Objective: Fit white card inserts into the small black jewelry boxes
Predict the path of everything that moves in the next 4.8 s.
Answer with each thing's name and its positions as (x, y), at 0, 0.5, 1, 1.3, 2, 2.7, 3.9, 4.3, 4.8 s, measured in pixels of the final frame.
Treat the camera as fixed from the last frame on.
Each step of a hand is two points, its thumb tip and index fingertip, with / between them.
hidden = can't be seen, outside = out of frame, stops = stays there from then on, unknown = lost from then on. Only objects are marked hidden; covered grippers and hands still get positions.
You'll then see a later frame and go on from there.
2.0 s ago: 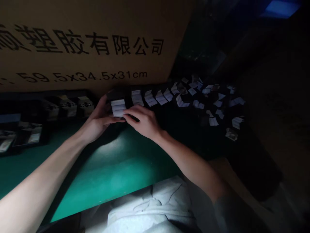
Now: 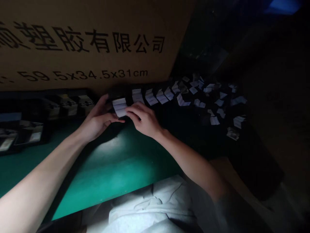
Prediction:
left hand: (118, 117)/(117, 96) (119, 117)/(117, 97) (123, 112)/(119, 99) (123, 112)/(118, 99) (120, 115)/(117, 98) (122, 113)/(121, 94) (122, 118)/(122, 100) (120, 118)/(120, 100) (123, 116)/(121, 98)

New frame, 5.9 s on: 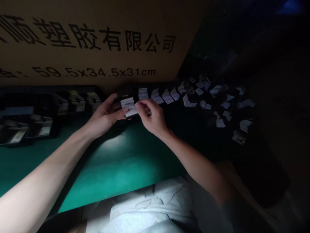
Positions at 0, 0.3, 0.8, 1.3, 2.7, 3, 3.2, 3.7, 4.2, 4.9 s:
small black jewelry box: (127, 104) (127, 104) (127, 104) (132, 114) (131, 116) (128, 116) stops
white ridged card insert: (129, 107) (129, 108) (128, 108) (131, 117) (130, 119) (126, 120) (126, 116) (125, 118) (125, 119) (125, 121)
left hand: (130, 110)/(127, 98) (130, 111)/(127, 98) (130, 111)/(128, 100) (132, 114)/(131, 101) (133, 114)/(133, 110) (131, 111)/(130, 108) (130, 108)/(127, 107) (130, 109)/(129, 105) (129, 109)/(130, 106) (131, 110)/(131, 110)
right hand: (136, 105)/(136, 106) (132, 107)/(139, 108) (132, 108)/(139, 111) (132, 112)/(132, 111) (133, 111)/(131, 113) (132, 112)/(130, 106) (131, 111)/(134, 99) (129, 114)/(131, 98) (131, 113)/(131, 101) (131, 115)/(129, 104)

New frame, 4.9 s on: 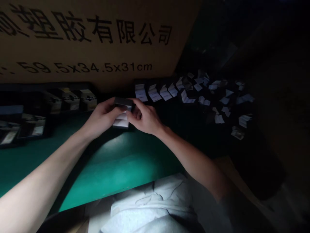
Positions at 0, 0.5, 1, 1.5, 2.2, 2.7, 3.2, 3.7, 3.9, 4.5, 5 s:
small black jewelry box: (123, 113) (122, 113) (121, 113) (121, 112) (122, 112) (125, 106) (124, 102) stops
white ridged card insert: (121, 118) (121, 118) (120, 118) (121, 117) (122, 116) (126, 110) (125, 106) stops
left hand: (127, 107)/(127, 107) (126, 107)/(126, 108) (125, 107)/(123, 108) (125, 107)/(124, 107) (123, 107)/(125, 106) (128, 110)/(127, 98) (130, 117)/(118, 89) (130, 112)/(118, 89) (129, 111)/(116, 89) stops
right hand: (127, 113)/(125, 102) (127, 113)/(125, 101) (127, 113)/(124, 102) (128, 112)/(125, 101) (129, 111)/(126, 101) (136, 103)/(134, 92) (140, 102)/(137, 97) (194, 121)/(190, 117) (223, 118)/(222, 114) (211, 106)/(210, 105) (220, 88)/(215, 90)

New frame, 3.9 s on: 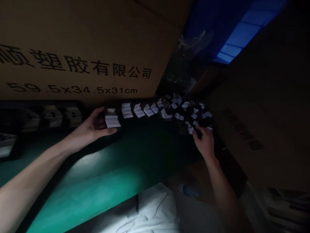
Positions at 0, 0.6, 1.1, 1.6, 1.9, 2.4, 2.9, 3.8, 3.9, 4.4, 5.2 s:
small black jewelry box: (112, 118) (113, 118) (113, 119) (113, 120) (114, 123) (117, 125) stops
white ridged card insert: (112, 122) (113, 122) (113, 123) (112, 122) (114, 125) (116, 127) stops
small flat white card insert: hidden hidden (190, 111) (128, 113) (123, 115) (118, 118) stops
left hand: (117, 127)/(106, 107) (117, 127)/(105, 108) (116, 127)/(107, 108) (116, 128)/(113, 111) (117, 131)/(112, 111) (120, 132)/(112, 112) (120, 131)/(111, 110) (122, 133)/(113, 110) stops
right hand: (194, 131)/(194, 128) (186, 121)/(186, 120) (190, 108)/(187, 110) (127, 114)/(129, 109) (130, 117)/(124, 114) (125, 119)/(119, 118) (123, 119)/(122, 118) (126, 119)/(116, 116) stops

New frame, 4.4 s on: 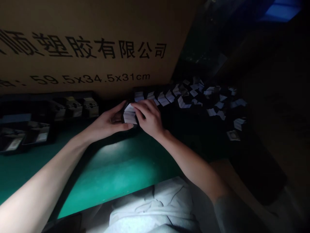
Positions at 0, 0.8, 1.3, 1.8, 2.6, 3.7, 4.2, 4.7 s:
small black jewelry box: (130, 114) (129, 114) (128, 112) (129, 113) (134, 120) hidden hidden hidden
white ridged card insert: (130, 117) (129, 116) (128, 115) (128, 117) (133, 124) hidden hidden hidden
left hand: (133, 124)/(124, 101) (132, 122)/(125, 101) (132, 121)/(123, 100) (132, 123)/(124, 100) (135, 132)/(134, 105) (123, 114)/(127, 120) (96, 104)/(95, 113) (100, 108)/(99, 113)
right hand: (137, 107)/(129, 106) (137, 109)/(128, 107) (136, 111)/(128, 110) (135, 111)/(127, 109) (133, 119)/(132, 119) (219, 98)/(215, 96) (220, 95)/(220, 94) unknown

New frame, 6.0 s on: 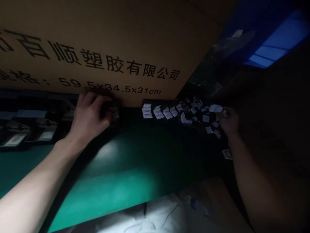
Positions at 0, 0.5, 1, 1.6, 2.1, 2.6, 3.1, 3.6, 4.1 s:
small black jewelry box: (113, 112) (126, 121) (129, 124) (131, 125) (130, 124) stops
white ridged card insert: (217, 109) (211, 106) (158, 134) (145, 141) stops
small flat white card insert: hidden hidden hidden hidden hidden hidden (208, 113) (156, 143) (156, 142)
left hand: (108, 109)/(111, 101) (124, 117)/(123, 104) (131, 118)/(127, 108) (133, 121)/(130, 113) (133, 119)/(130, 111) (133, 119)/(131, 112) (132, 119)/(130, 111) (133, 118)/(131, 113) (134, 117)/(128, 112)
right hand: (218, 113)/(220, 109) (212, 111)/(217, 100) (161, 131)/(157, 126) (201, 116)/(198, 113) (210, 115)/(211, 114) (206, 120)/(204, 118) (207, 115)/(205, 112) (163, 150)/(156, 142) (208, 132)/(209, 128)

